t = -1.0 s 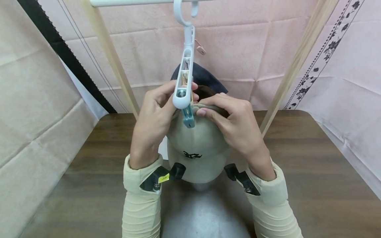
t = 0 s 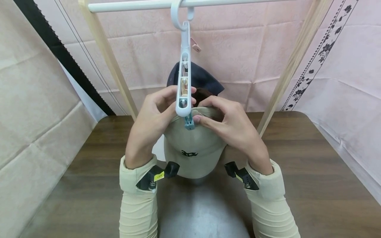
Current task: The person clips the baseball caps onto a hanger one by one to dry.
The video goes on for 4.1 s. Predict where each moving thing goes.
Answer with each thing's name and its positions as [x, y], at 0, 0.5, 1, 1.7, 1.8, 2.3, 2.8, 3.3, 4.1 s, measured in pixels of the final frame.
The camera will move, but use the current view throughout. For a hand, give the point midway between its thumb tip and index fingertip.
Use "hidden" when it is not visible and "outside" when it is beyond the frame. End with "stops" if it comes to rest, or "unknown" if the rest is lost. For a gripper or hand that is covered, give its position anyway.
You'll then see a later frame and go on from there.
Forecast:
light blue clip hanger: [185, 61] [184, 61] [177, 61] [175, 60] [175, 59] [190, 57] [201, 55] stops
khaki SPORT cap: [193, 142] [192, 143] [184, 144] [174, 144] [173, 144] [176, 141] [170, 133] [202, 89] [202, 89]
brown COLORADO cap: [202, 95] [202, 95] [204, 113] [198, 115] [197, 116] [199, 124] [193, 127] [185, 126] [185, 126]
navy COLORADO cap: [204, 79] [204, 79] [204, 79] [199, 86] [199, 87] [211, 92] [212, 98] [212, 103] [220, 107]
left hand: [191, 95] [181, 95] [157, 84] [144, 83] [143, 83] [149, 81] [142, 83] [124, 79] [144, 78]
right hand: [194, 116] [201, 111] [217, 92] [213, 101] [214, 103] [228, 111] [225, 117] [218, 125] [209, 133]

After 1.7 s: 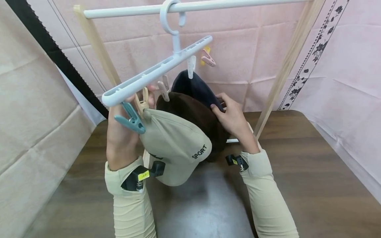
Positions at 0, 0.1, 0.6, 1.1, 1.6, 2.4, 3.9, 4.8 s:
light blue clip hanger: [173, 61] [173, 61] [187, 58] [197, 57] [197, 59] [200, 58] [187, 62] [180, 69]
khaki SPORT cap: [174, 144] [173, 144] [177, 141] [170, 133] [196, 89] stops
brown COLORADO cap: [196, 114] [197, 114] [201, 122] [196, 126] [183, 87] stops
navy COLORADO cap: [196, 87] [197, 88] [209, 92] [211, 98] [211, 102] [218, 105] [192, 131] [191, 140]
left hand: [142, 85] [141, 85] [148, 83] [140, 86] [122, 82] [142, 80] [171, 103] [184, 91]
right hand: [211, 102] [212, 104] [226, 111] [223, 117] [216, 125] [207, 133] [204, 102] [190, 120]

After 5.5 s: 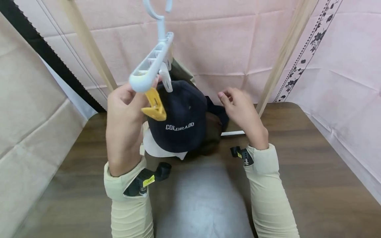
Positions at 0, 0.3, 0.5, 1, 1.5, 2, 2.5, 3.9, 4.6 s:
light blue clip hanger: [158, 55] [149, 53] [147, 53] [146, 54] [146, 53] [146, 53] [146, 54] [159, 56] [162, 56]
navy COLORADO cap: [177, 118] [173, 121] [170, 122] stops
brown COLORADO cap: [210, 134] [210, 134] [208, 134] [210, 133] [215, 129] [226, 121] [231, 136] [213, 163] [192, 160]
left hand: [155, 80] [139, 74] [134, 74] [135, 77] [132, 76] [132, 75] [134, 78] [158, 76] [161, 76]
right hand: [217, 96] [218, 118] [216, 125] [217, 124] [221, 109] [227, 92] [224, 104] [198, 147] [186, 129]

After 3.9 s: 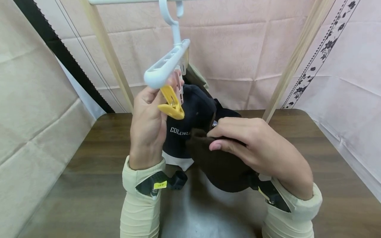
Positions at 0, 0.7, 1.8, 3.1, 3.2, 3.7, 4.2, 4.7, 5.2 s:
light blue clip hanger: [174, 58] [176, 58] [179, 60] [189, 56] [189, 56] [199, 54] [217, 51] [216, 50] [212, 51]
khaki SPORT cap: [198, 79] [198, 79] [198, 79] [198, 79] [198, 79] [198, 79] [169, 106] [168, 105] [172, 114]
brown COLORADO cap: [223, 162] [203, 158] [195, 141] [209, 139] [212, 139] [228, 134] [240, 131] [243, 123] [205, 85]
left hand: [172, 76] [174, 77] [183, 80] [203, 86] [205, 87] [172, 79] [163, 81] [167, 84] [164, 88]
right hand: [209, 146] [196, 129] [192, 101] [206, 88] [210, 87] [237, 80] [261, 74] [273, 65] [245, 78]

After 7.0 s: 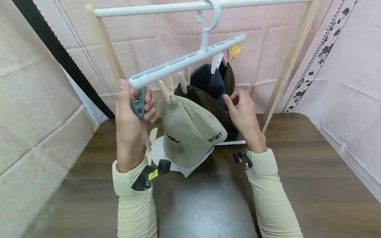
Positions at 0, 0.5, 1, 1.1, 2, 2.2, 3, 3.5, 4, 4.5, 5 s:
light blue clip hanger: [198, 57] [170, 61] [161, 65] [161, 65] [163, 63] [166, 63] [175, 61] [178, 65] [184, 63] [185, 61] [187, 62]
navy COLORADO cap: [210, 83] [172, 84] stops
white COLORADO cap: [179, 165] [179, 165] [205, 153] [208, 151] [214, 152] [219, 149] [226, 152] [228, 152] [245, 139] [260, 162] [246, 173]
left hand: [135, 90] [96, 93] [101, 106] [105, 106] [115, 101] [130, 101] [161, 103] [181, 108] [203, 108] [212, 108] [217, 106]
right hand: [225, 98] [212, 103] [212, 136] [212, 140] [223, 131] [227, 124] [227, 119] [233, 117] [242, 101] [244, 118] [232, 144]

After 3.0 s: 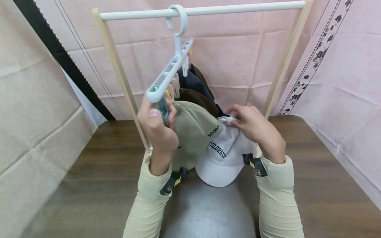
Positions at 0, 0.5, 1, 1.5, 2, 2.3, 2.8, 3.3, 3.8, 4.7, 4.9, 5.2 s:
light blue clip hanger: [176, 63] [178, 67] [184, 66] [186, 63] [188, 64] [188, 64] [188, 65] [189, 66] [186, 66] [191, 66] [199, 64] [202, 64]
brown COLORADO cap: [199, 74] hidden hidden hidden hidden hidden hidden hidden hidden [211, 76] [227, 81] [234, 86]
white COLORADO cap: [225, 151] [227, 151] [242, 137] [256, 155] [244, 167] [231, 165] [231, 158] [232, 154] [219, 154] [209, 162] [201, 160] [186, 161]
left hand: [162, 104] [181, 108] [202, 109] [212, 109] [216, 107] [216, 107] [212, 103] [209, 102] [208, 104] [177, 107] [170, 105] [158, 105]
right hand: [225, 120] [231, 119] [240, 103] [242, 119] [230, 143] [219, 139] [222, 130] [218, 120] [212, 118] [223, 90] [234, 88] [242, 89]

